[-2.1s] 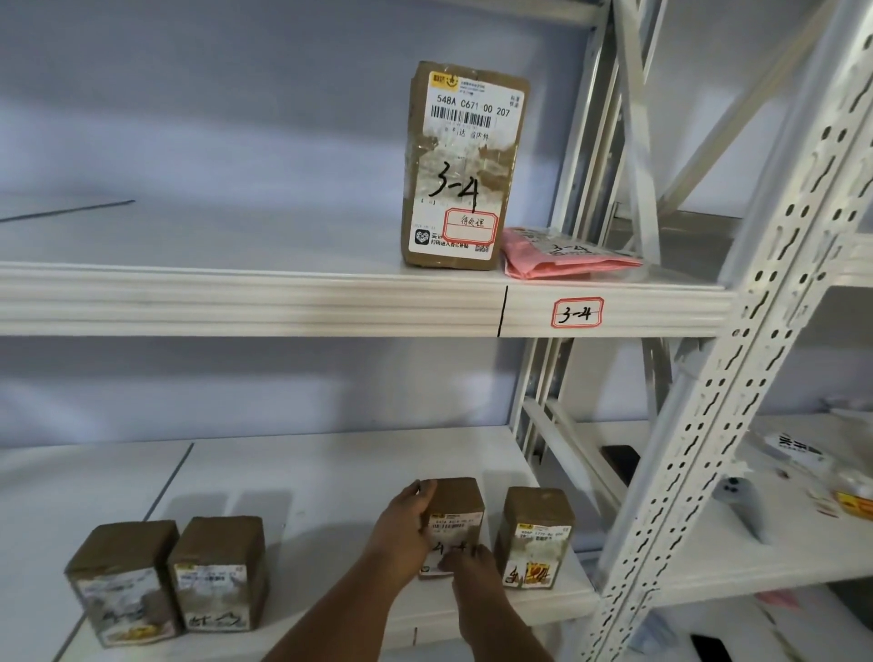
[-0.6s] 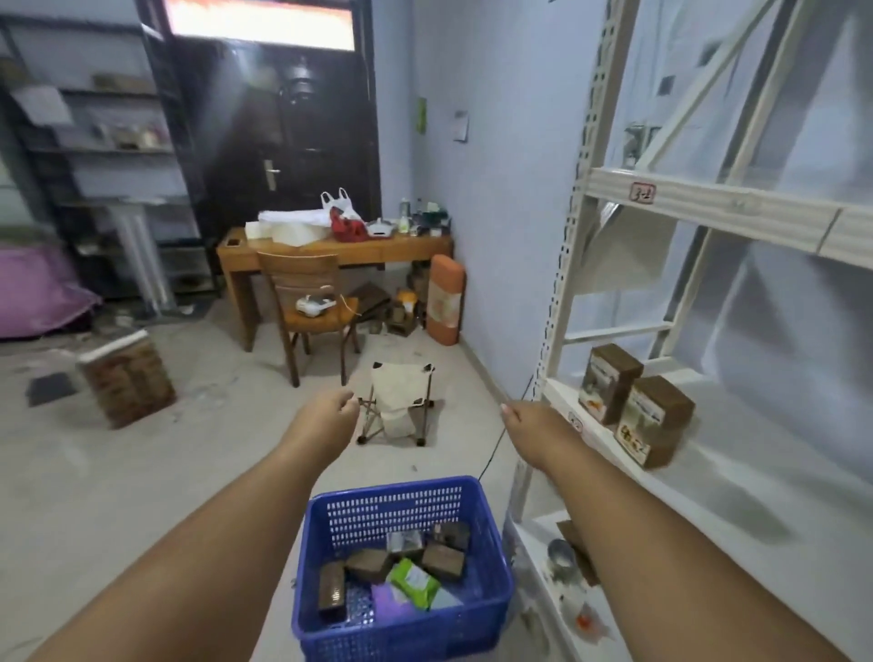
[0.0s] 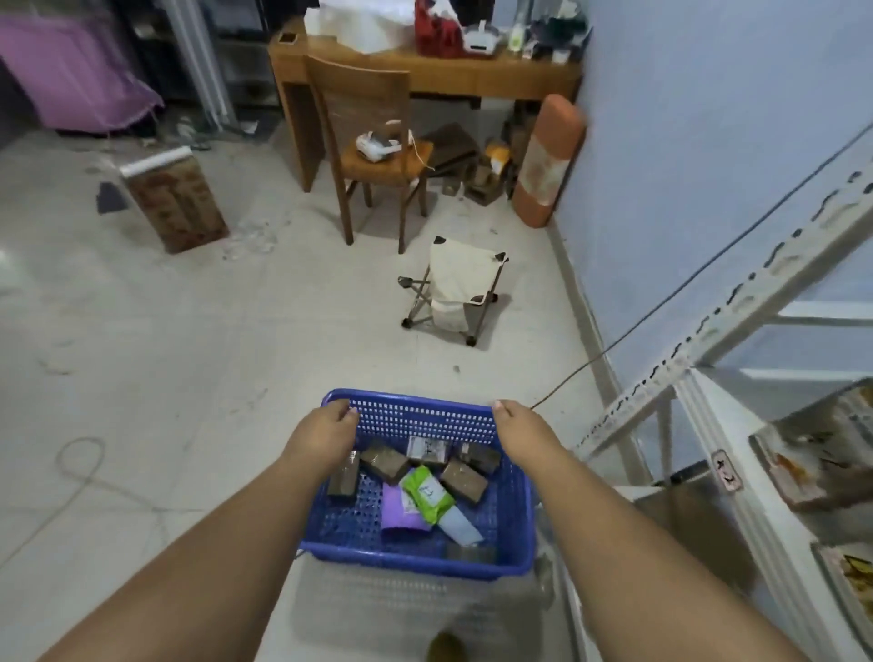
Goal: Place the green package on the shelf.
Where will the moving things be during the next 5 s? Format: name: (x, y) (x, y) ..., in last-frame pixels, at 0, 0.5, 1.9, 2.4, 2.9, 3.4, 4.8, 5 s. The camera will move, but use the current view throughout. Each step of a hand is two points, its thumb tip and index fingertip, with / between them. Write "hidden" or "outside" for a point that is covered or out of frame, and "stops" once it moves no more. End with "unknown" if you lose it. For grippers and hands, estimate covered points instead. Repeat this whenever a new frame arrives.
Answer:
green package: (427, 494) (427, 494) (406, 279) (515, 140) hidden hidden hidden hidden
left hand: (353, 408)/(353, 405) (400, 486)/(390, 487) (375, 278)/(380, 270) (470, 124)/(481, 123) outside unknown
right hand: (499, 402)/(496, 411) (454, 494)/(452, 505) (441, 292)/(445, 279) (567, 183)/(578, 163) unknown

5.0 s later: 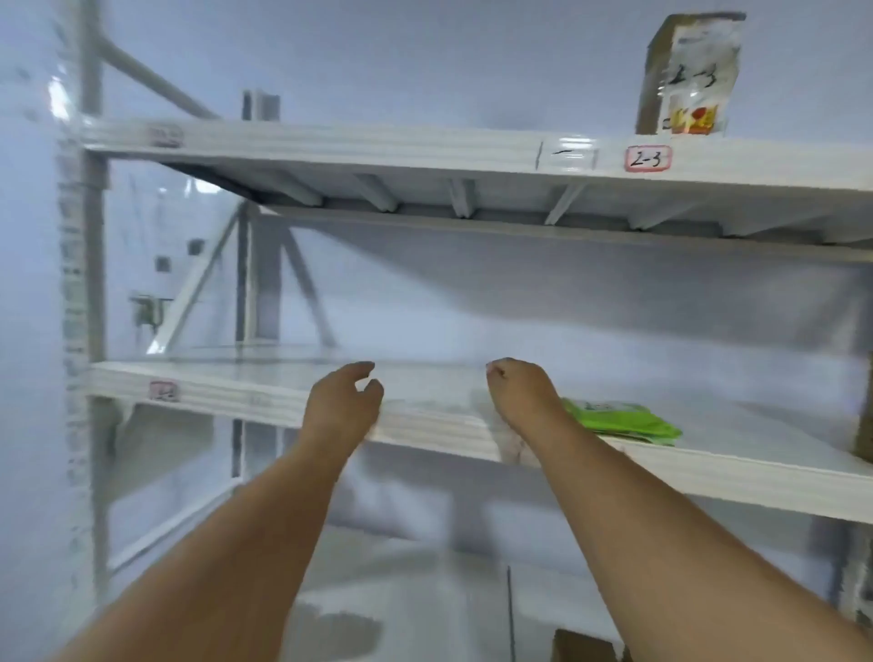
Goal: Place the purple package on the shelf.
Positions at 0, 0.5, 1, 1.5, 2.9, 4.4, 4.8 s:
purple package: outside outside outside outside outside (207, 323) (216, 359)
left hand: (371, 382)/(370, 363) outside outside outside outside (179, 318)/(173, 328) (198, 353)/(180, 355)
right hand: (498, 368)/(490, 384) outside outside outside outside (247, 338)/(259, 339) (262, 374)/(263, 370)

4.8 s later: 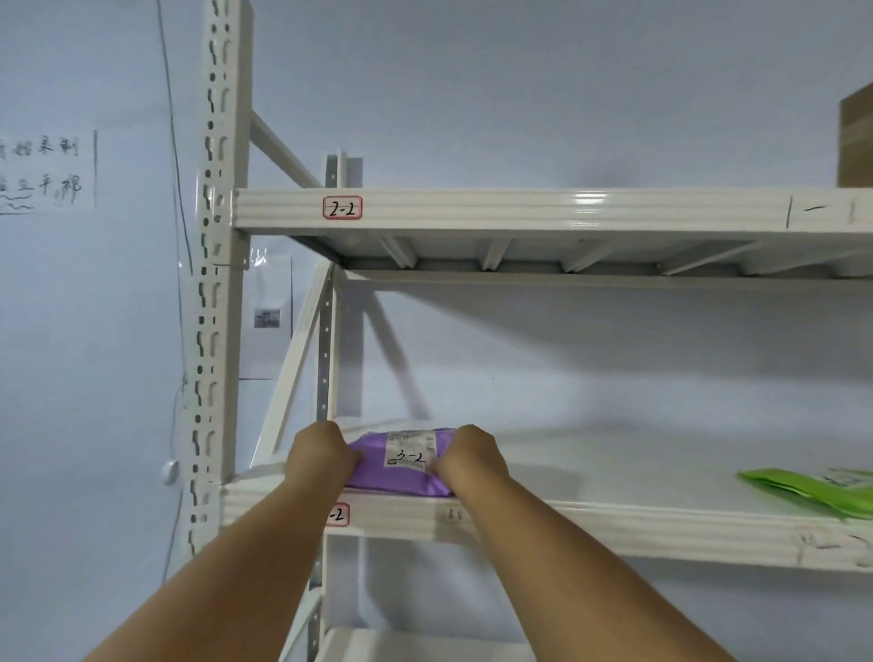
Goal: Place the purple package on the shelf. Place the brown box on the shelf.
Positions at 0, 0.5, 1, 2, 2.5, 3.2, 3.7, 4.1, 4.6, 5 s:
brown box marked 3-3: hidden hidden hidden hidden hidden hidden outside outside (609, 654) (838, 410)
left hand: (352, 451)/(337, 456) (151, 479)/(128, 512) unknown
right hand: (442, 472)/(444, 466) (253, 448)/(271, 475) outside unknown

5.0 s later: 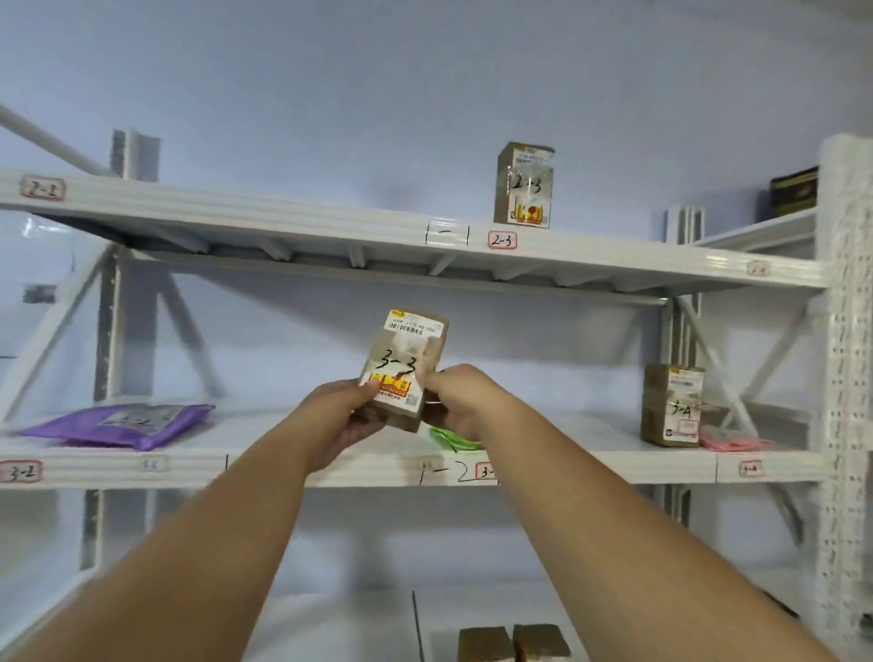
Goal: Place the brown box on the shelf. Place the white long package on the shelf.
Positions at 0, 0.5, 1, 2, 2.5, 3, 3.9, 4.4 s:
brown box marked 3-3: (402, 369) (409, 390) (407, 399) hidden hidden hidden hidden hidden
left hand: (378, 387)/(389, 389) (394, 419)/(389, 416) (362, 393)/(335, 387) unknown
right hand: (415, 366)/(412, 385) (423, 402)/(421, 392) (420, 355)/(459, 328) outside outside outside unknown

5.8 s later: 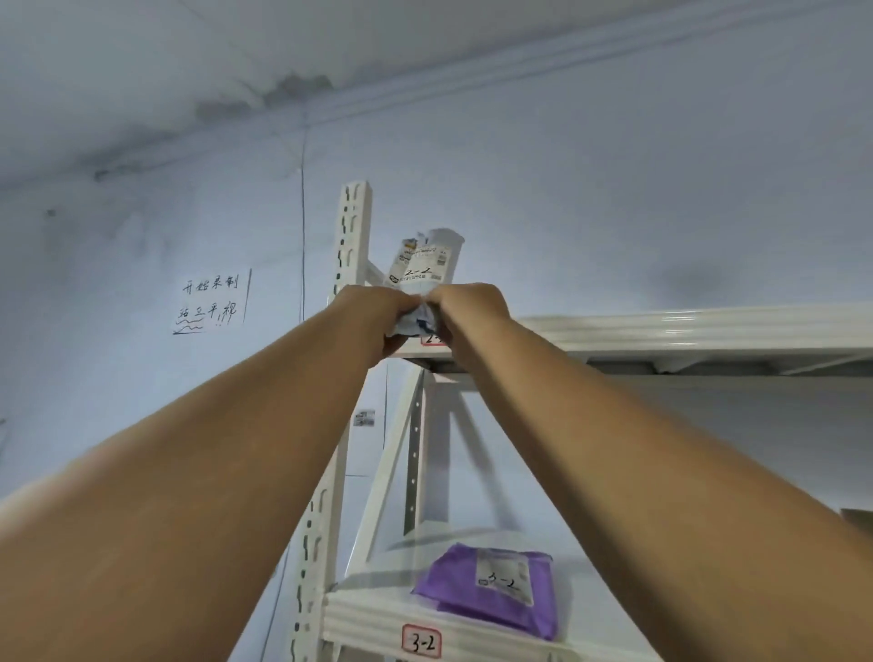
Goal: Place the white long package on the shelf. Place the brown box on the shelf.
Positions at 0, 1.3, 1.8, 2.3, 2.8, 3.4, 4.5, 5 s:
long white package: (419, 280) hidden hidden hidden hidden hidden hidden (411, 303)
left hand: (426, 300)/(415, 304) outside unknown
right hand: (423, 309)/(428, 304) outside outside unknown

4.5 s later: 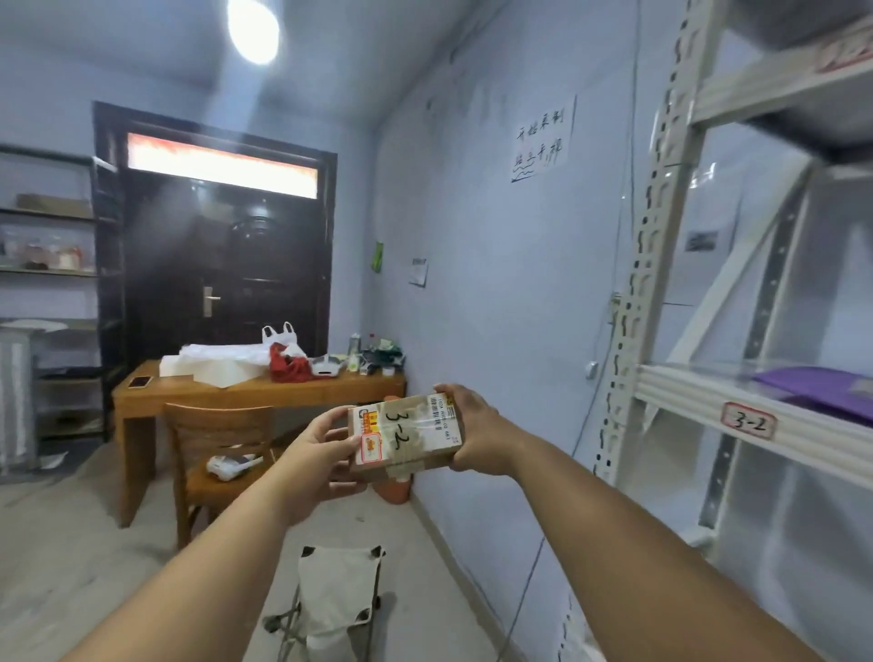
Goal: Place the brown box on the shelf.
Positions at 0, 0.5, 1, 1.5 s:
brown box marked 3-2: (405, 434) (643, 399) (761, 269) (735, 319)
left hand: (363, 440)/(363, 410) (590, 411)/(600, 392) (721, 319)/(727, 303) (697, 336)/(710, 346)
right hand: (448, 465)/(435, 385) (723, 427)/(686, 320) (801, 253)/(828, 184) (767, 292)/(785, 250)

